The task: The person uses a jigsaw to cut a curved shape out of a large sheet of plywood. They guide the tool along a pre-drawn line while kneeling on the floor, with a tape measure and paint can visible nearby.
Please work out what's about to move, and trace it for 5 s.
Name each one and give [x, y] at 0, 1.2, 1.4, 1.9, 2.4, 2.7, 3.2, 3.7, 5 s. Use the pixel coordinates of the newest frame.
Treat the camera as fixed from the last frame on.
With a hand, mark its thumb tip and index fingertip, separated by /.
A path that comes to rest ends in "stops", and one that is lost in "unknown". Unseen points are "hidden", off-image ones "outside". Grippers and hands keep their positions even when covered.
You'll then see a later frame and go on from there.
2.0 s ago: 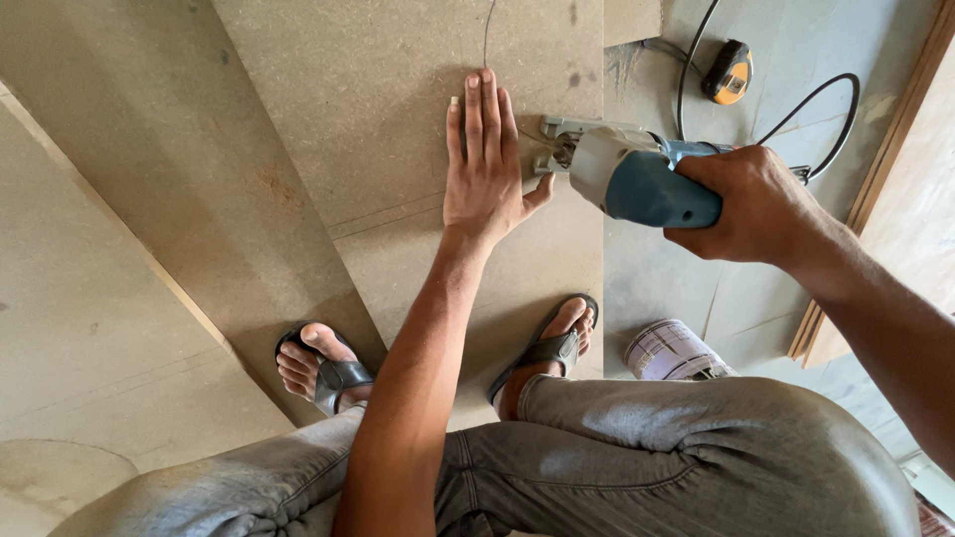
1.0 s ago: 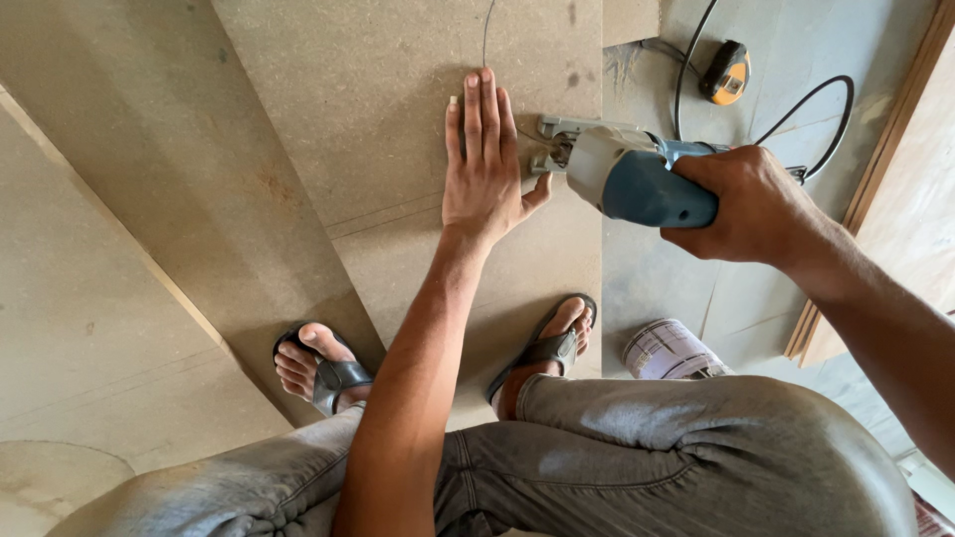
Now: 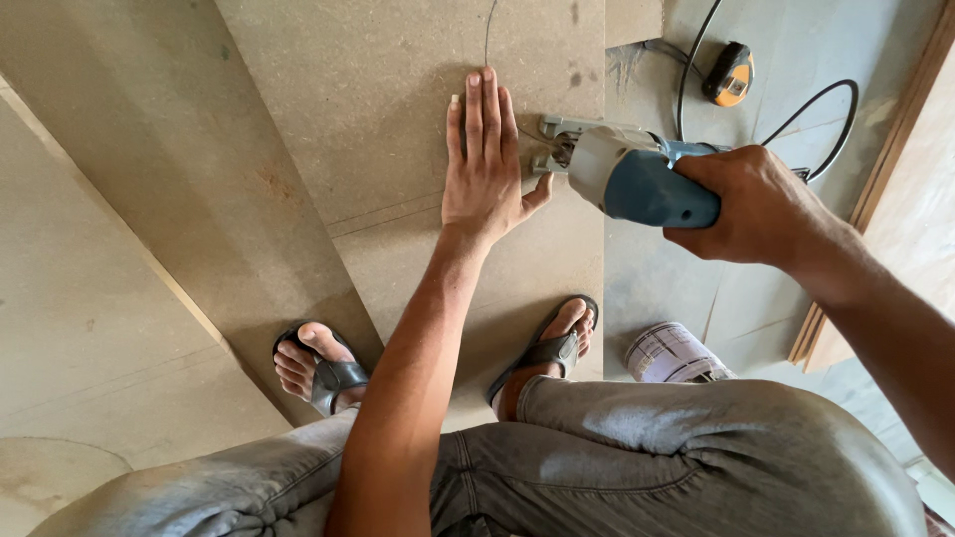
blue corded jigsaw: [651, 179] [638, 167] [637, 164] [636, 168] [648, 168] [647, 152] [639, 164] [638, 166] [650, 196]
long board marked with a curved line: [433, 170] [433, 170] [433, 170] [433, 170] [433, 170] [433, 170] [416, 116] [420, 89] [410, 92]
left hand: [547, 173]/[494, 90] [546, 173]/[536, 100] [543, 170]/[534, 98] [540, 167]/[531, 94] [537, 168]/[527, 98] [532, 164]/[523, 93] [532, 162]/[529, 94] [530, 164]/[527, 96] [551, 176]/[546, 118]
right hand: [671, 230]/[675, 196] [681, 216]/[685, 192] [670, 215]/[680, 189] [669, 218]/[675, 186] [696, 211]/[762, 155] [612, 244]/[637, 215] [550, 238]/[563, 218] [611, 238]/[606, 231] [574, 220]/[582, 213]

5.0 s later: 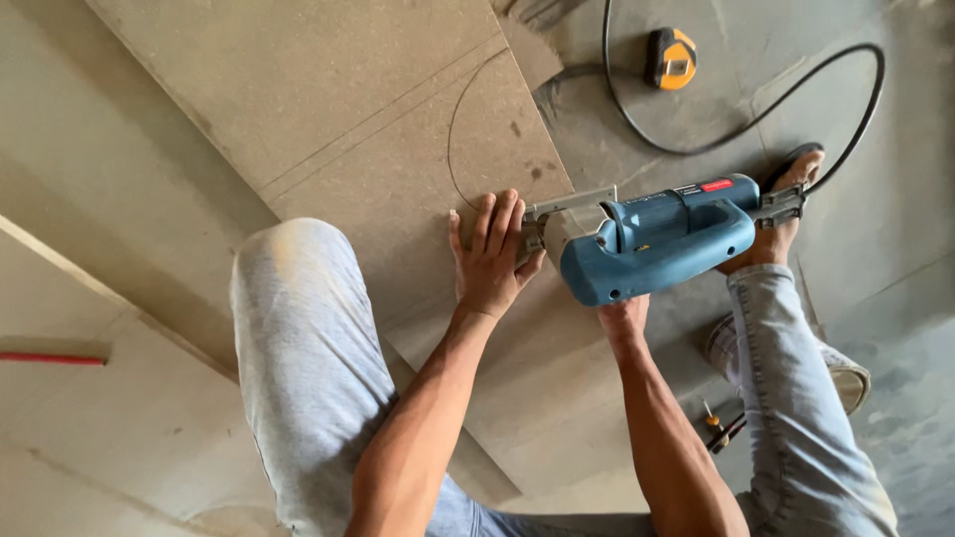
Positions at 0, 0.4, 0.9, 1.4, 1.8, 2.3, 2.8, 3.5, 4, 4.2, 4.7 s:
blue corded jigsaw: [645, 242] [646, 223] [666, 243] [666, 228] [644, 203] [612, 246] [626, 240] [614, 238] [616, 233] [619, 234] [611, 239]
long board marked with a curved line: [410, 216] [412, 205] [433, 202] [452, 228] [365, 251] stops
left hand: [544, 245]/[522, 202] [540, 235]/[515, 192] [558, 242]/[534, 200] [554, 240]/[529, 199] [556, 235]/[528, 192] [544, 236]/[529, 206] [451, 232]/[424, 184] [451, 226]/[428, 177] stops
right hand: [602, 263]/[613, 251] [605, 265]/[617, 260] [600, 260]/[618, 242] [589, 262]/[615, 232] [676, 287]/[698, 230] [643, 283]/[632, 250] [659, 280]/[657, 254] [641, 270]/[640, 253] [636, 268]/[636, 248] [643, 271]/[643, 249] [637, 276]/[636, 257]

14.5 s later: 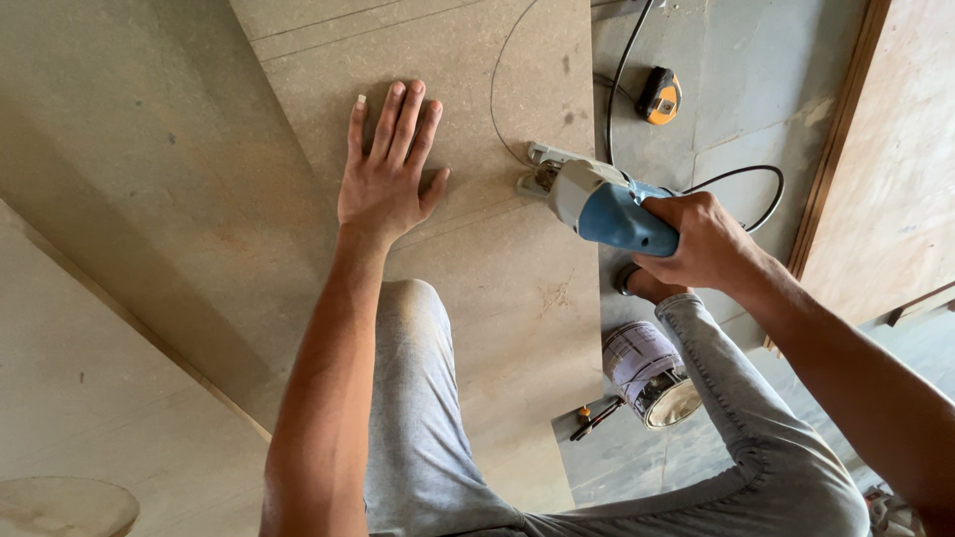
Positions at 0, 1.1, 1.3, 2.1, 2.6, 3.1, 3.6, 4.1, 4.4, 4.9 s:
blue corded jigsaw: [618, 212] [615, 209] [613, 210] [608, 209] [608, 210] [611, 213] [608, 212] [607, 209] [604, 209] [598, 212]

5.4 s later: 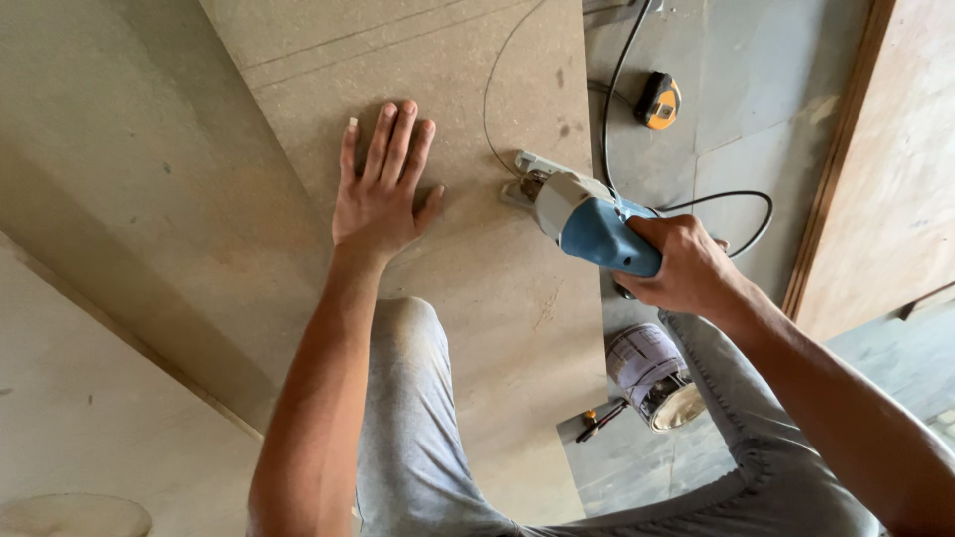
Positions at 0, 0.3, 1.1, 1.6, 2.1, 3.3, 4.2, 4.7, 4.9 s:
left hand: [441, 186]/[426, 118] [440, 185]/[428, 119] [441, 181]/[426, 116] [443, 180]/[431, 112] [443, 174]/[433, 103] [444, 165]/[436, 97] [441, 176]/[429, 111] stops
right hand: [623, 272]/[628, 248] [623, 271]/[629, 250] [617, 269]/[622, 239] [610, 268]/[614, 242] [609, 266]/[614, 246] [603, 258]/[611, 237] [603, 265]/[613, 246] stops

